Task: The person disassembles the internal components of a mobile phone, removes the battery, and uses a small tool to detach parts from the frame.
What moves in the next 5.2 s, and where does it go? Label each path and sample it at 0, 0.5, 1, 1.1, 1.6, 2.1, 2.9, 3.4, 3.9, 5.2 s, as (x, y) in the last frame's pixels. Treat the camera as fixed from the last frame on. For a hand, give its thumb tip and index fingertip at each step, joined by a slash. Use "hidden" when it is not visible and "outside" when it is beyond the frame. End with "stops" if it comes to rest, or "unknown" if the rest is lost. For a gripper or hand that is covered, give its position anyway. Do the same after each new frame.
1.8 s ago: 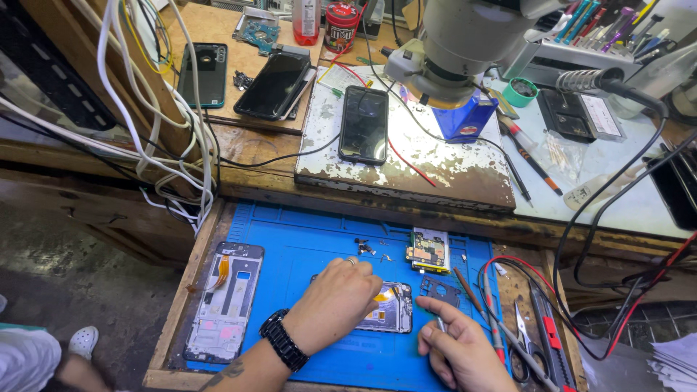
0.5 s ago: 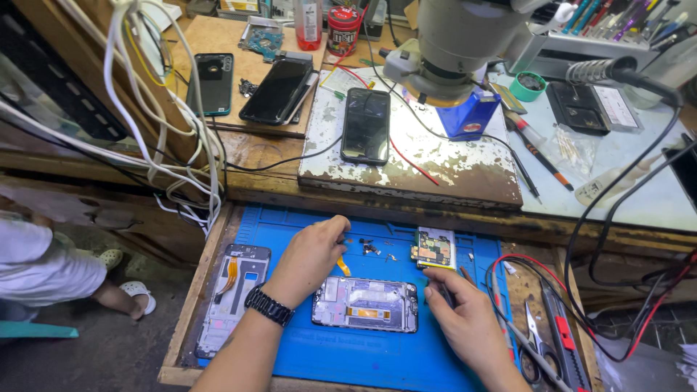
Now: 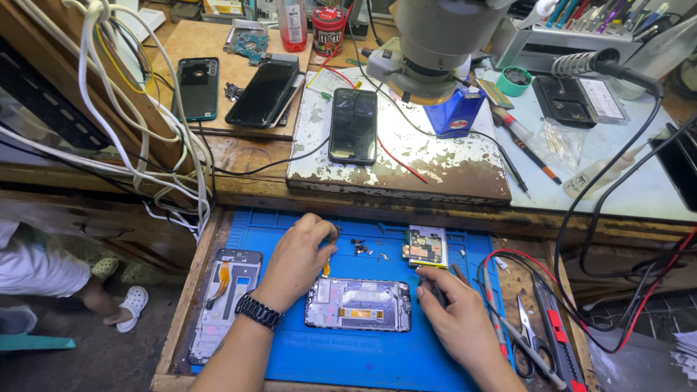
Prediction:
opened phone frame with orange strip: (357, 305) (357, 305) (357, 305) (357, 305) (372, 309) stops
orange and black flex cable: (327, 261) (331, 249) (332, 240) (331, 251) (318, 247) stops
silver precision screwdriver: (441, 297) (441, 298) (441, 298) (442, 299) (442, 302) (435, 285) (423, 258) (418, 259) (420, 261) (443, 271)
left hand: (335, 248)/(331, 240) (335, 249)/(334, 230) (324, 229)/(325, 220) (317, 224)/(318, 215) (383, 317)/(384, 291) (383, 324)/(377, 300) (383, 320)/(376, 302) (386, 320)/(379, 300) (389, 306)/(380, 308) (396, 298)/(387, 296)
right hand: (421, 293)/(422, 273) (420, 294)/(421, 274) (419, 294)/(422, 275) (420, 293)/(422, 274) (422, 299)/(422, 291) (440, 287)/(430, 266) (416, 250)/(413, 241) (408, 252)/(410, 233) (413, 254)/(414, 231) (429, 258)/(427, 235)

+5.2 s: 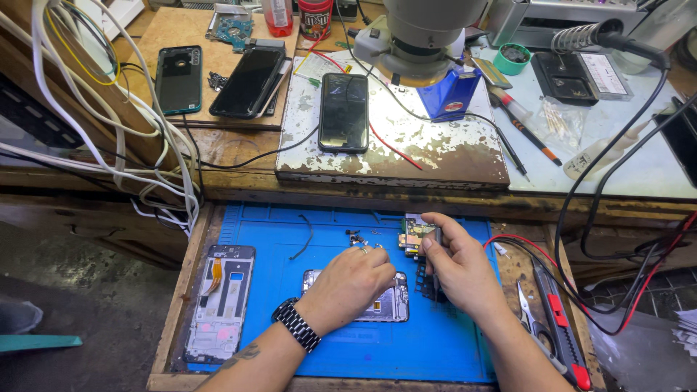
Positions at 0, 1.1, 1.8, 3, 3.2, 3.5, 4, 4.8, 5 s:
silver precision screwdriver: (437, 255) (452, 255) (460, 342) (456, 343) (455, 342) (454, 342) (450, 344) (460, 281) (463, 278)
left hand: (390, 284)/(380, 283) (388, 288)/(378, 280) (393, 326)/(391, 278) (393, 325)/(391, 279) (393, 327)/(391, 280) (393, 326)/(390, 280) (390, 327)/(389, 274) (393, 327)/(394, 275) (396, 325)/(396, 270)
right hand: (422, 242)/(420, 219) (439, 255)/(437, 238) (429, 301)/(415, 294) (428, 298)/(414, 297) (427, 297)/(413, 297) (427, 295)/(414, 297) (426, 304)/(411, 298) (480, 269)/(483, 263) (483, 268)/(488, 261)

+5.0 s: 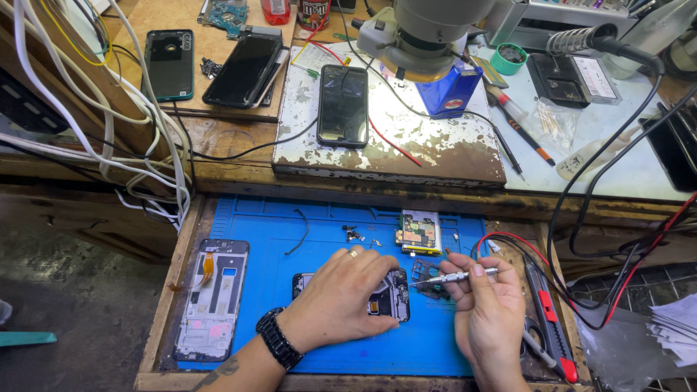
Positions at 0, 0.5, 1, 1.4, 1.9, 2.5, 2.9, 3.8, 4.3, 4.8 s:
silver precision screwdriver: (457, 277) (461, 279) (463, 278) (469, 276) (435, 274) (418, 273) (413, 277) (413, 282) (409, 277) (410, 272)
left hand: (393, 324)/(394, 268) (396, 322)/(394, 265) (397, 322)/(394, 264) (396, 322)/(395, 265) (383, 324)/(383, 277) (382, 324)/(377, 283) stops
right hand: (478, 266)/(483, 259) (483, 268)/(486, 262) (456, 278)/(448, 270) (461, 274)/(449, 271) (421, 292)/(466, 248) (406, 288)/(433, 257) (408, 290)/(426, 262) (406, 283)/(416, 260) (410, 278)/(411, 253) (403, 284)/(405, 256)

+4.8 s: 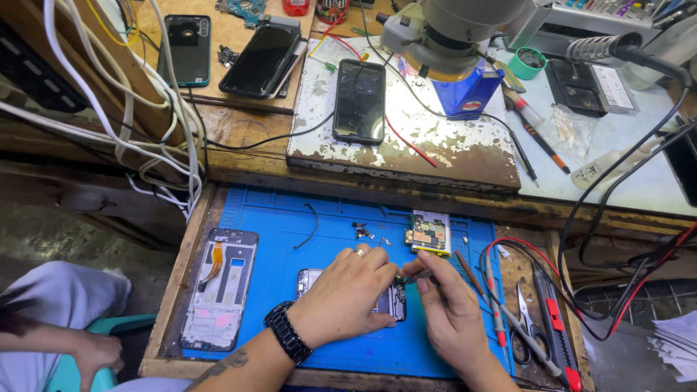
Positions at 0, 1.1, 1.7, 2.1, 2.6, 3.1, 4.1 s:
left hand: (390, 326)/(389, 283) (395, 289)/(391, 284) (392, 288)/(387, 284) (391, 288)/(385, 283) (392, 288)/(386, 284) (393, 290)/(391, 285) (390, 285)/(385, 281)
right hand: (416, 286)/(420, 258) (427, 284)/(441, 252) (420, 291)/(424, 263) (416, 290)/(423, 263) (416, 291)/(426, 259) (427, 287)/(445, 254) (421, 291)/(429, 259)

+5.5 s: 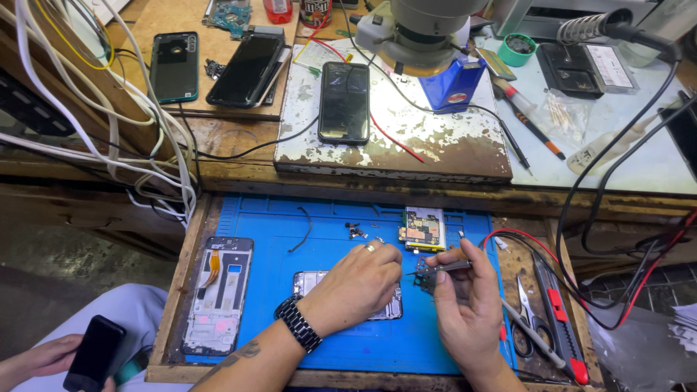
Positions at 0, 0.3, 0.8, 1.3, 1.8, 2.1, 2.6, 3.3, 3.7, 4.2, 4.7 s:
silver precision screwdriver: (444, 268) (444, 267) (446, 267) (445, 268) (444, 289) (428, 302) (425, 336) (426, 336) stops
left hand: (395, 285)/(388, 284) (395, 287)/(388, 284) (374, 259)/(368, 259) (369, 252)/(364, 253) (364, 283)/(352, 271) (363, 326)/(361, 279) (361, 325)/(360, 284) stops
right hand: (438, 278)/(463, 242) (436, 279)/(459, 239) (436, 279)/(457, 239) (437, 278)/(458, 239) (439, 273)/(433, 251) (416, 306)/(408, 292) (417, 308)/(406, 294) (423, 303)/(408, 295) (423, 300)/(407, 294) (424, 297)/(407, 295) (427, 305)/(418, 293)

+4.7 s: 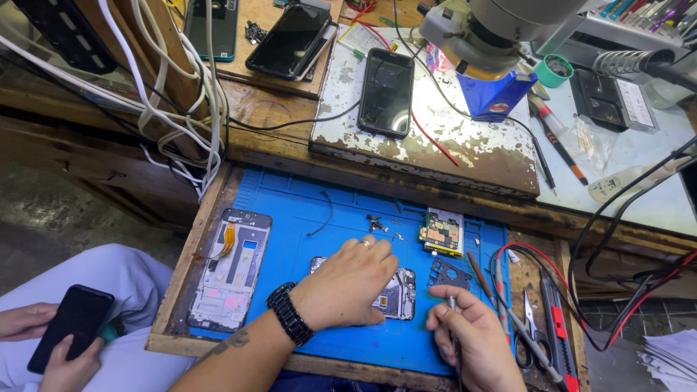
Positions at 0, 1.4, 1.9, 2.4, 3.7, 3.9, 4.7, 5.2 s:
opened phone frame with orange strip: (372, 291) (406, 265) (407, 275) (415, 283) (413, 290) (411, 291) (402, 302) (398, 304)
silver precision screwdriver: (454, 336) hidden (488, 348) stops
copper-brown tweezers: (480, 277) (480, 277) (471, 271) (549, 253) (489, 234) (485, 236) (501, 243) (488, 283)
left hand: (376, 322)/(383, 280) (400, 250)/(404, 233) (406, 260)/(413, 224) (409, 271)/(419, 241) (407, 271)/(428, 223) (406, 271)/(425, 218) (410, 267)/(423, 224) (409, 264)/(420, 225)
right hand: (440, 308)/(431, 295) (454, 323)/(451, 301) (479, 287)/(485, 278) (524, 262)/(543, 235) (475, 241)/(478, 230) (468, 243)/(476, 231) (484, 244)/(494, 237) (465, 277)/(479, 263)

